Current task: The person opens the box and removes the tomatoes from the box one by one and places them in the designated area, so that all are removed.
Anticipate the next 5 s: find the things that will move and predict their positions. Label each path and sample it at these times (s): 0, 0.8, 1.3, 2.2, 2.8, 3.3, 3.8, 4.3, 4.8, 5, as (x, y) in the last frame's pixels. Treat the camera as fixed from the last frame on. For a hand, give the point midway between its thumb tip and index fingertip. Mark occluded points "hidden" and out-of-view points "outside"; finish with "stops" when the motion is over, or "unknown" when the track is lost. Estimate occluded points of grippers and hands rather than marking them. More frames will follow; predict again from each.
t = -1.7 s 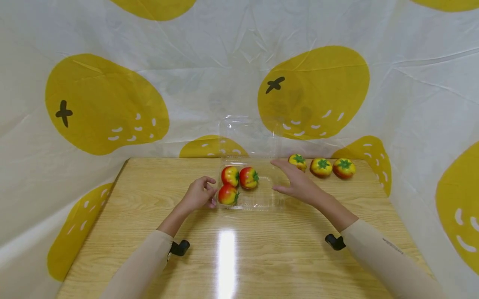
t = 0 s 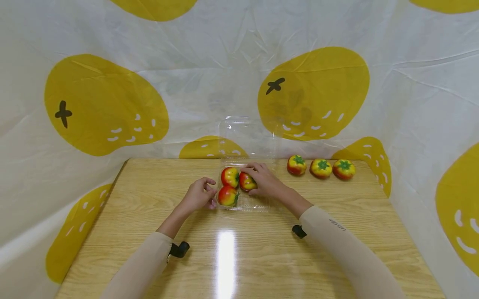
red and yellow tomato: (248, 180) (248, 181) (252, 177) (279, 173) (299, 180) (304, 183) stops
right hand: (249, 182) (249, 182) (251, 180) (280, 173) (301, 180) (307, 183) stops

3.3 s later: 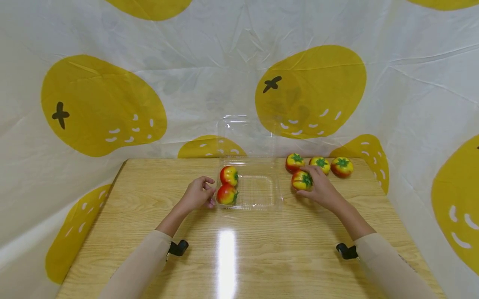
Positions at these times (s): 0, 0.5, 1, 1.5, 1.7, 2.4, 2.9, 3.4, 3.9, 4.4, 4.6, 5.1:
right hand: (305, 181) (306, 182) (306, 182) (305, 182) (305, 182) (306, 181) (307, 180) (312, 179) (302, 178) (281, 179) (271, 182) (250, 187)

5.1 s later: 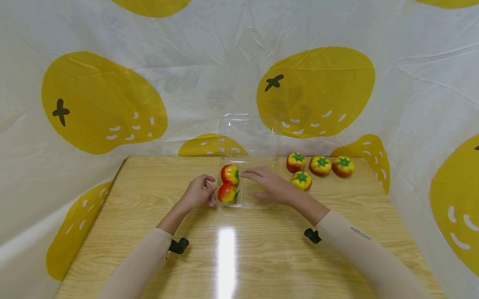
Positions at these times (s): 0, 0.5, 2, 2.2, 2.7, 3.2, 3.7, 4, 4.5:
red and yellow tomato: (228, 194) (228, 194) (228, 193) (228, 193) (230, 193) (236, 189) (252, 181) (264, 175) (289, 173)
right hand: (251, 187) (238, 193) (228, 197) (229, 197) (232, 196) (238, 192) (253, 184) (267, 178) (292, 174)

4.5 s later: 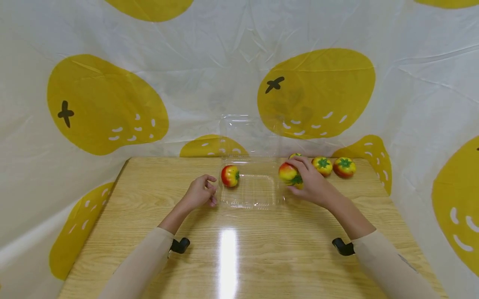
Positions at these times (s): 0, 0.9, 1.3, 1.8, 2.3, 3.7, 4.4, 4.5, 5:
red and yellow tomato: (290, 174) (327, 179) (331, 180) (330, 183) (329, 184) stops
right hand: (293, 175) (334, 179) (337, 180) (336, 181) (336, 180) (334, 184) stops

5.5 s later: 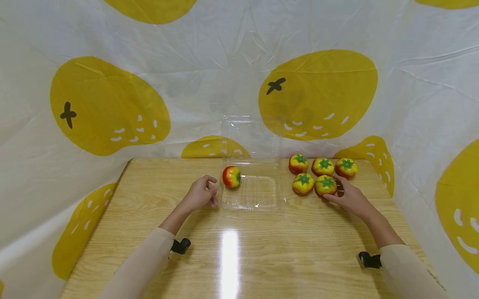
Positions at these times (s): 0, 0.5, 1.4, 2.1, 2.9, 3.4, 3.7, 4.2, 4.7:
right hand: (334, 185) (334, 186) (338, 184) (321, 176) (279, 178) (257, 176) (245, 177) (235, 180) (232, 179)

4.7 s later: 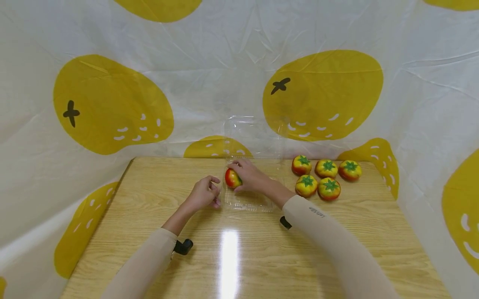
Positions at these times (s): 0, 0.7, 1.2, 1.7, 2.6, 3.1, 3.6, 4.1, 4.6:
red and yellow tomato: (234, 179) (234, 178) (233, 177) (237, 175) (262, 172) (283, 175) (313, 177) (341, 179) (357, 183)
right hand: (235, 180) (234, 179) (234, 179) (236, 177) (261, 174) (283, 176) (311, 177) (340, 179) (357, 181)

